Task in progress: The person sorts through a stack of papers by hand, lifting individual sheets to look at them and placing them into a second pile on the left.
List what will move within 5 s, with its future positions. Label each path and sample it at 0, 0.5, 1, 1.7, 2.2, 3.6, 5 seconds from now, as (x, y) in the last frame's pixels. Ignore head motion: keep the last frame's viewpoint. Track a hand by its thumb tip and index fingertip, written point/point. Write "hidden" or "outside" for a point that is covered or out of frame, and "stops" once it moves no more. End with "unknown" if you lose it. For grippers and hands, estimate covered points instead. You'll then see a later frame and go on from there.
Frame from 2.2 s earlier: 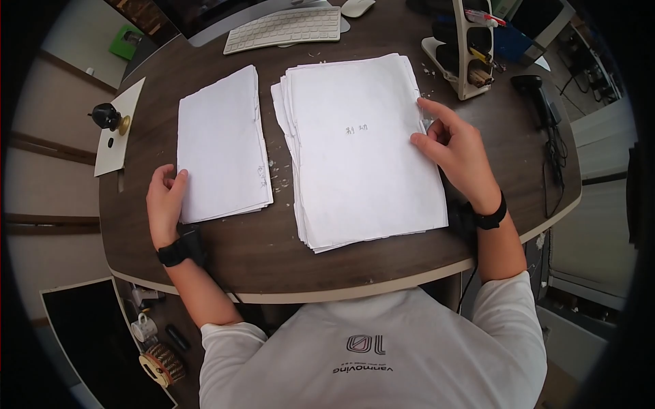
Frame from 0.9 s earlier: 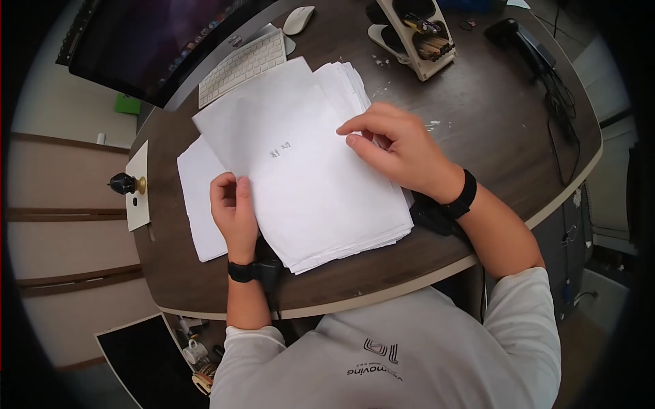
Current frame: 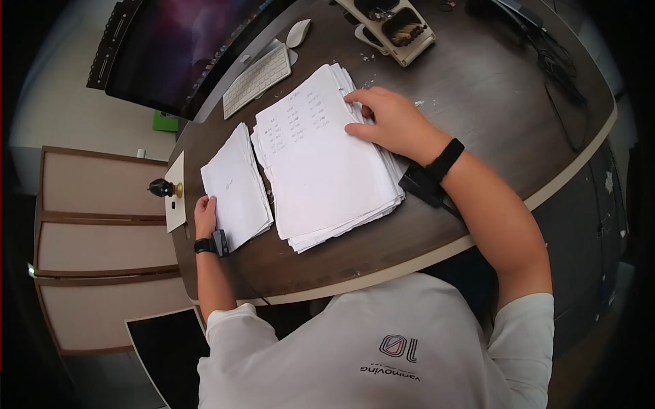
white sheet with two handwritten characters: (233, 190) (227, 178) (227, 178) hidden hidden hidden hidden
white sheet with three columns of notes: (321, 160) (322, 158) (317, 165) (225, 185) (246, 190) (222, 190) hidden
blank white sheet: hidden hidden (326, 154) (326, 154) (326, 154) (313, 155) (215, 185)
left hand: (212, 195)/(213, 197) (275, 175)/(269, 167) (277, 169)/(260, 155) (192, 197)/(200, 194) (209, 202)/(212, 202) (278, 166)/(268, 159) (228, 189)/(227, 182)
right hand: (354, 127)/(352, 100) (357, 129)/(351, 110) (346, 117)/(340, 109) (343, 113)/(344, 100) (347, 130)/(345, 95) (346, 135)/(342, 95) (344, 136)/(345, 97)

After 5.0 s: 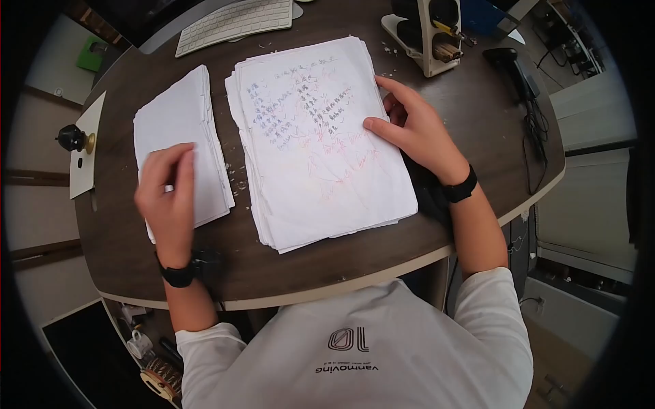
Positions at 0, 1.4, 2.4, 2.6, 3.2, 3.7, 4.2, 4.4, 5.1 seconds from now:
white sheet with blue writing and red marks: (322, 138) (336, 95) (167, 154) (169, 152) (177, 155) (177, 155) hidden hidden hidden
blank white sheet with torn edge: hidden hidden (290, 162) (295, 156) (314, 156) (309, 66) (199, 82) (165, 127) (171, 146)
left hand: (189, 155)/(188, 144) (249, 153)/(243, 148) (127, 186)/(132, 183) (127, 184)/(132, 180) (141, 183)/(134, 173) (131, 169)/(125, 162) (154, 171)/(160, 153) (138, 194)/(147, 187) (140, 197)/(137, 206)
right hand: (370, 125)/(378, 82) (391, 101)/(383, 94) (362, 163)/(361, 140) (370, 149)/(372, 128) (393, 143)/(397, 114) (400, 108)/(388, 97) (383, 125)/(377, 117) (387, 108)/(386, 100) (372, 124)/(390, 111)

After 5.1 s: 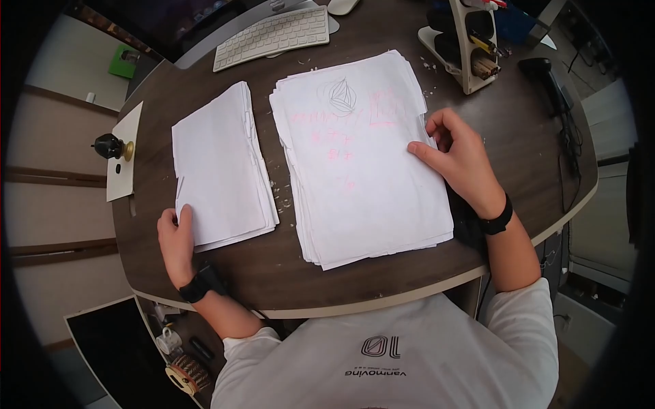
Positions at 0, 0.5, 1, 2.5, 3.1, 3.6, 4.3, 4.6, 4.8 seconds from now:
white sheet with pencil sketch and pink writing: (366, 158) (367, 160) (375, 158) (220, 174) (188, 194) stops
white sheet with crossed diagram and notes: hidden hidden hidden (363, 155) (373, 146) (352, 148) (327, 150) (322, 172) (298, 174)
left hand: (183, 208)/(179, 216) (185, 200)/(175, 200) (268, 178)/(270, 172) (180, 193)/(181, 197) (270, 201)/(267, 195) (289, 217)/(298, 200) (270, 200)/(276, 196) (263, 193)/(261, 179) (243, 191)/(237, 170)
right hand: (414, 148)/(432, 134) (423, 133)/(430, 132) (432, 127)/(433, 124) (408, 149)/(415, 115) (422, 133)/(430, 118) (434, 142)/(436, 128) (442, 149)/(434, 141) (429, 124)/(428, 115) (414, 140)/(424, 110)

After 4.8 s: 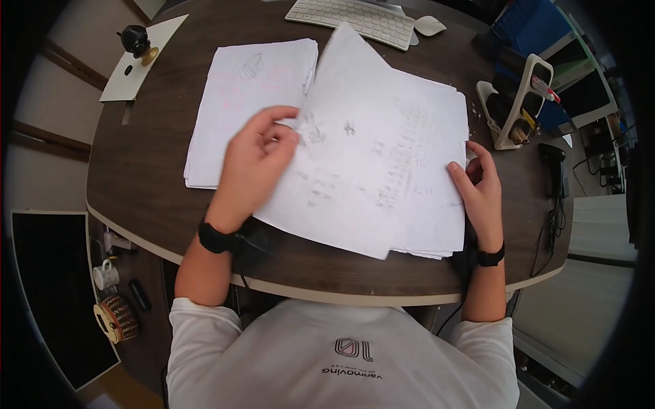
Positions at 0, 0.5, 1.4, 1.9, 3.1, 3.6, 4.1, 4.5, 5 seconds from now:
white sheet with crossed diagram and notes: (348, 148) (251, 112) (264, 107) (264, 107) hidden hidden hidden hidden hidden
white sheet with duck doodle: (435, 179) (435, 179) (449, 164) (438, 166) (293, 105) (253, 110) (251, 109) (262, 110) (295, 102)
white sheet with orange stain: hidden hidden (397, 162) (397, 162) (397, 162) (397, 162) (397, 162) (397, 162) (413, 148)
left hand: (293, 139)/(293, 116) (200, 117)/(202, 115) (308, 159)/(313, 148) (320, 180)/(320, 174) (218, 116)/(217, 104) (200, 115)/(199, 111) (204, 112)/(199, 104) (216, 121)/(208, 95) (246, 111)/(247, 97)
right hand: (454, 166)/(467, 146) (448, 170)/(466, 147) (467, 167)/(473, 158) (459, 186)/(461, 168) (451, 177)/(471, 146) (449, 175)/(463, 163) (447, 174)/(459, 165) (448, 174)/(461, 162) (475, 160)/(474, 157)

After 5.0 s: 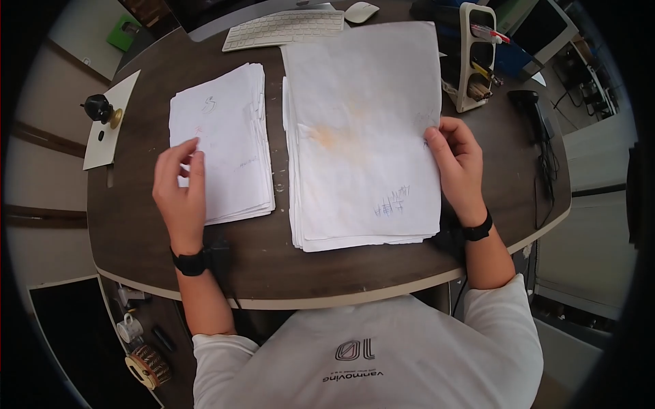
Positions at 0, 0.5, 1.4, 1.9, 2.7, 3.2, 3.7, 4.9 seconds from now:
white sheet with orange stain: (366, 138) (358, 139) (344, 140) (240, 130) (220, 147) (221, 142) (221, 142) hidden
white sheet with a few handwritten lines: hidden hidden hidden (373, 157) (366, 158) (372, 155) (369, 157) (225, 135)
left hand: (196, 154)/(195, 141) (285, 185)/(282, 154) (258, 181)/(242, 132) (175, 163)/(169, 139) (166, 176)/(162, 163) (173, 157)/(164, 146) (267, 184)/(272, 168) (175, 166)/(175, 135)
right hand: (428, 132)/(427, 129) (425, 143)/(421, 139) (415, 159)/(420, 155) (432, 135)/(435, 109) (427, 137)/(430, 106) (431, 135)/(434, 104) (427, 145)/(416, 131) (428, 140)/(423, 128)

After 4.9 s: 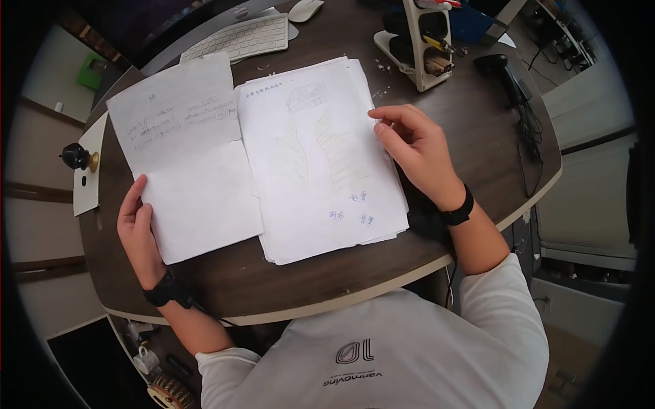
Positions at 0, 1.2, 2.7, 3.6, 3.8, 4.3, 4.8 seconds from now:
white sheet with faint drawing and blue labels: (322, 162) (327, 163) (354, 131) (275, 148) (172, 163) (181, 174) (180, 175)
left hand: (146, 204)/(141, 174) (166, 194)/(157, 177) (289, 234)/(289, 200) (217, 211)/(207, 175) (139, 206)/(135, 177) (147, 207)/(148, 184) (146, 208)/(146, 184)
right hand: (382, 130)/(375, 119) (378, 150)/(376, 115) (388, 149)/(368, 139) (374, 188)/(344, 183) (400, 130)/(385, 111) (371, 144)/(387, 102) (372, 147)/(386, 98)

